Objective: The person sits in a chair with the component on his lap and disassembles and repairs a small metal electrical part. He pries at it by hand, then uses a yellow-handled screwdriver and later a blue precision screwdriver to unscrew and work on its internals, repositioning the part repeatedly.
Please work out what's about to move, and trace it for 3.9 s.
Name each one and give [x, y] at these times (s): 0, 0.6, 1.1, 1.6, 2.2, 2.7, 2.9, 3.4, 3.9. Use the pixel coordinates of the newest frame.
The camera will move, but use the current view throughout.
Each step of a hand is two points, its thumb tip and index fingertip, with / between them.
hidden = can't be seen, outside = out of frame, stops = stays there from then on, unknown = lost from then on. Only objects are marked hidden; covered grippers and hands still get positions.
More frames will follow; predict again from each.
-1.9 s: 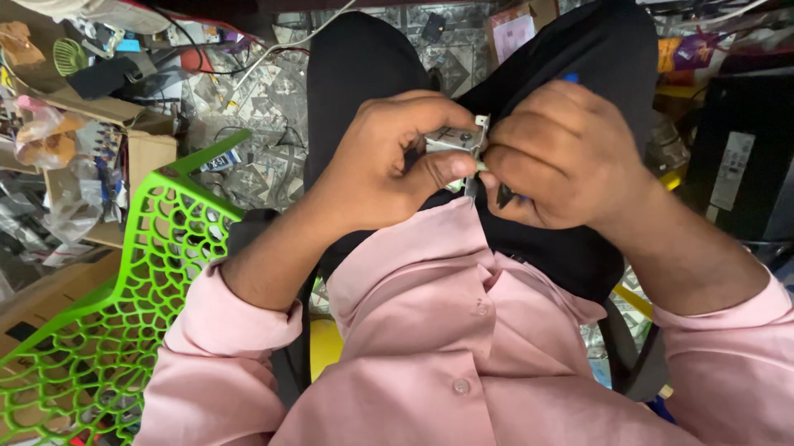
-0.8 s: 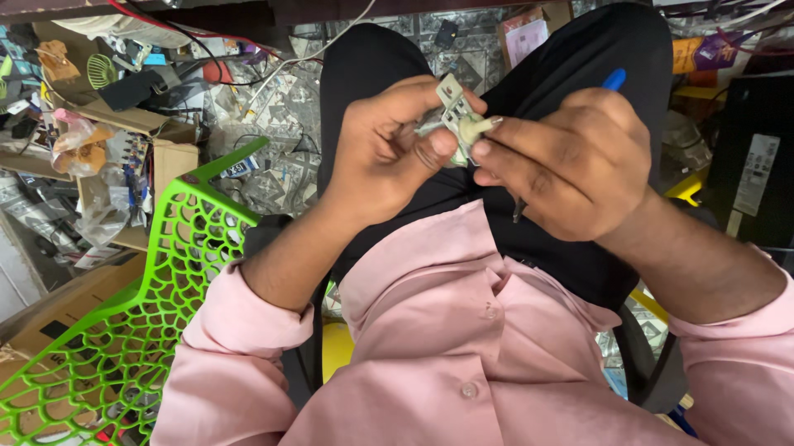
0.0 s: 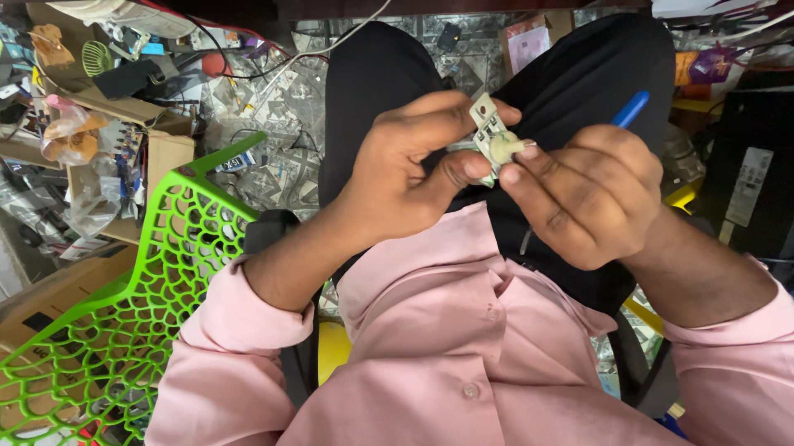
blue precision screwdriver: [600, 149] [599, 149] [599, 149] [595, 144] [596, 138] [589, 139] [589, 137] [601, 143] [603, 140]
left hand: [492, 157]/[498, 138] [493, 160]/[500, 145] [490, 159]/[502, 135] [484, 142]/[506, 122] [495, 147]/[499, 120] [481, 143]/[493, 126] [480, 138]/[498, 127] [493, 148]/[499, 115] [486, 145]/[499, 113]
right hand: [509, 157]/[507, 160] [514, 161]/[516, 166] [516, 159]/[514, 163] [525, 143]/[523, 153] [527, 135]/[525, 146] [515, 135]/[520, 146] [521, 139]/[522, 147] [518, 149]/[519, 154] [524, 147]/[519, 152]

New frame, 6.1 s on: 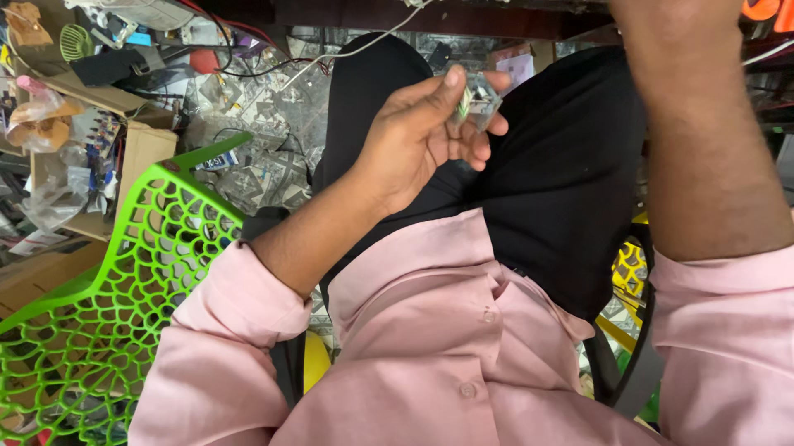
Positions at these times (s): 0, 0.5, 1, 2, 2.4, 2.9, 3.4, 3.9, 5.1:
small metal electrical component: [476, 102] [506, 151] [513, 175] [539, 195] [545, 210] [554, 238] [544, 234] [537, 215] [535, 202]
left hand: [449, 72]/[503, 84] [479, 157]/[529, 124] [500, 190]/[537, 142] [520, 234]/[497, 202] [533, 239]/[517, 218] [520, 254]/[516, 231] [514, 256]/[508, 228] [508, 219]/[501, 198] [507, 200]/[500, 196]

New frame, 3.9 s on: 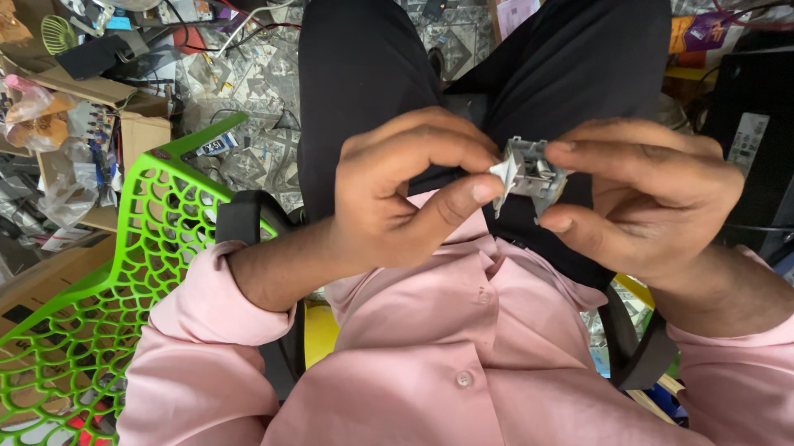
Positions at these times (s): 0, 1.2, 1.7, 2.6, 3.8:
small metal electrical component: [531, 176] [528, 161] [545, 141] [546, 190] [480, 111]
left hand: [495, 184]/[486, 160] [495, 162]/[488, 158] [505, 159]/[509, 130] [514, 184]/[545, 154] [485, 132]/[495, 90]
right hand: [542, 217]/[569, 146] [551, 194]/[557, 140] [562, 181]/[590, 99] [544, 213]/[585, 152] [637, 37]/outside

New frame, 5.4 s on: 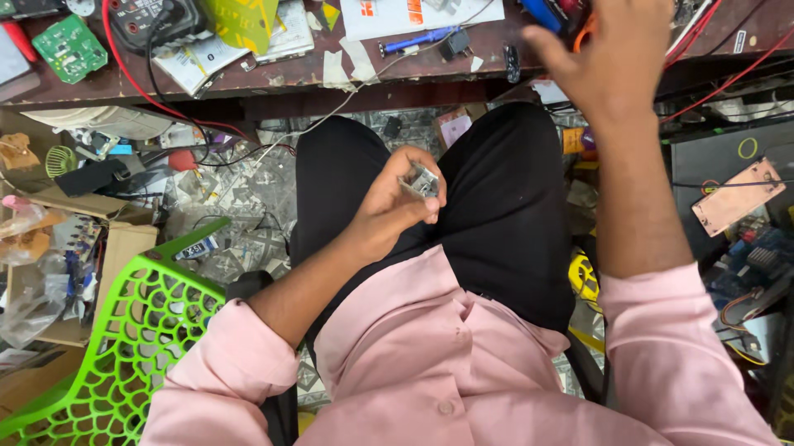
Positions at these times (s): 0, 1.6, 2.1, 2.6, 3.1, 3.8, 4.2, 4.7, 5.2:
small metal electrical component: [422, 185] [439, 124] [437, 107] [439, 115] [443, 135] [452, 220] [455, 216] [479, 206] [465, 168]
yellow-handled screwdriver: hidden hidden hidden hidden [687, 16] [551, 258] [546, 240] [542, 213] [532, 198]
left hand: [437, 203]/[434, 175] [476, 113]/[468, 82] [474, 101]/[469, 69] [474, 115]/[474, 79] [469, 158]/[466, 118] [493, 263]/[468, 208] [508, 249]/[473, 198] [513, 229]/[486, 176] [510, 201]/[464, 135]

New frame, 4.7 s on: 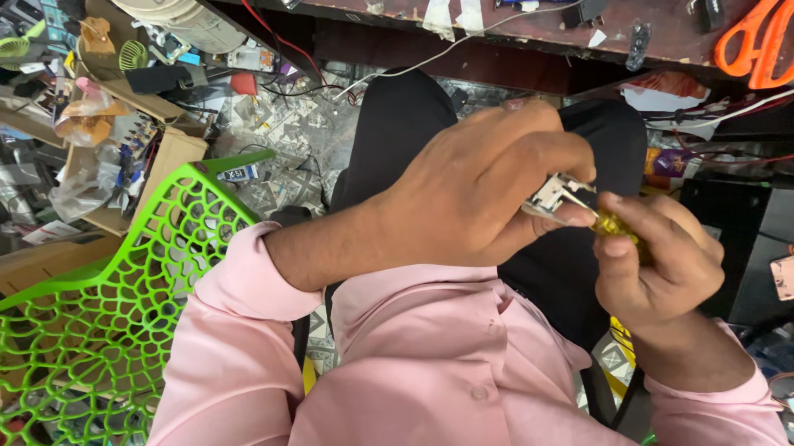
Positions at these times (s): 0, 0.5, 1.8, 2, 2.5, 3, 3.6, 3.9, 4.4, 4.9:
small metal electrical component: [555, 196] [547, 152] [515, 182] [516, 182] [521, 173] [508, 178] [503, 187] [516, 186] [517, 148] [560, 140]
yellow-handled screwdriver: [608, 223] [602, 204] [612, 218] [620, 223] [614, 227] [582, 223] [582, 252] [603, 236] [632, 225] [632, 235]
left hand: [582, 229]/[576, 165] [586, 199]/[558, 116] [564, 189]/[540, 156] [561, 178]/[554, 151] [568, 157]/[529, 144] [555, 162]/[522, 143] [543, 163]/[516, 157] [546, 154]/[517, 154] [560, 155]/[567, 107] [559, 182]/[581, 89]
right hand: [606, 227]/[615, 190] [611, 217]/[600, 182] [625, 224]/[633, 203] [632, 232]/[642, 205] [607, 227]/[630, 204] [577, 224]/[596, 194] [572, 265]/[600, 233] [593, 249]/[624, 212] [627, 237]/[653, 204] [639, 240]/[654, 205]

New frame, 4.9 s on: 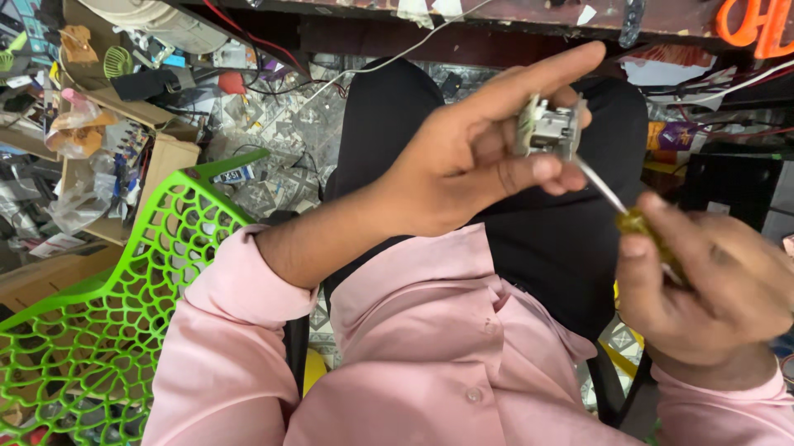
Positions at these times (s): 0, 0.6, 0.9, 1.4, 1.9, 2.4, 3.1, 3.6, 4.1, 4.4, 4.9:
small metal electrical component: [550, 128] [530, 202] [531, 226] [534, 266] [547, 274] [555, 284] [527, 213] [545, 208] [549, 218] [547, 199] [536, 184]
yellow-handled screwdriver: [631, 222] [600, 248] [598, 254] [602, 273] [615, 273] [633, 262] [659, 247] [654, 235] [621, 247] [622, 250] [629, 232]
left hand: [551, 173]/[570, 72] [536, 254]/[562, 163] [546, 268]/[566, 193] [537, 262]/[573, 243] [512, 244]/[582, 251] [533, 244]/[590, 257] [560, 239]/[556, 192] [567, 207]/[577, 197] [565, 224]/[579, 218] [555, 211]/[576, 206] [539, 176]/[572, 162]
right hand: [639, 227]/[653, 189] [605, 253]/[614, 230] [591, 254]/[602, 236] [588, 277]/[613, 264] [595, 274]/[613, 264] [593, 271]/[624, 255] [651, 246]/[686, 217] [626, 254]/[666, 208] [594, 256]/[630, 222] [596, 254]/[632, 235] [608, 236]/[634, 217]

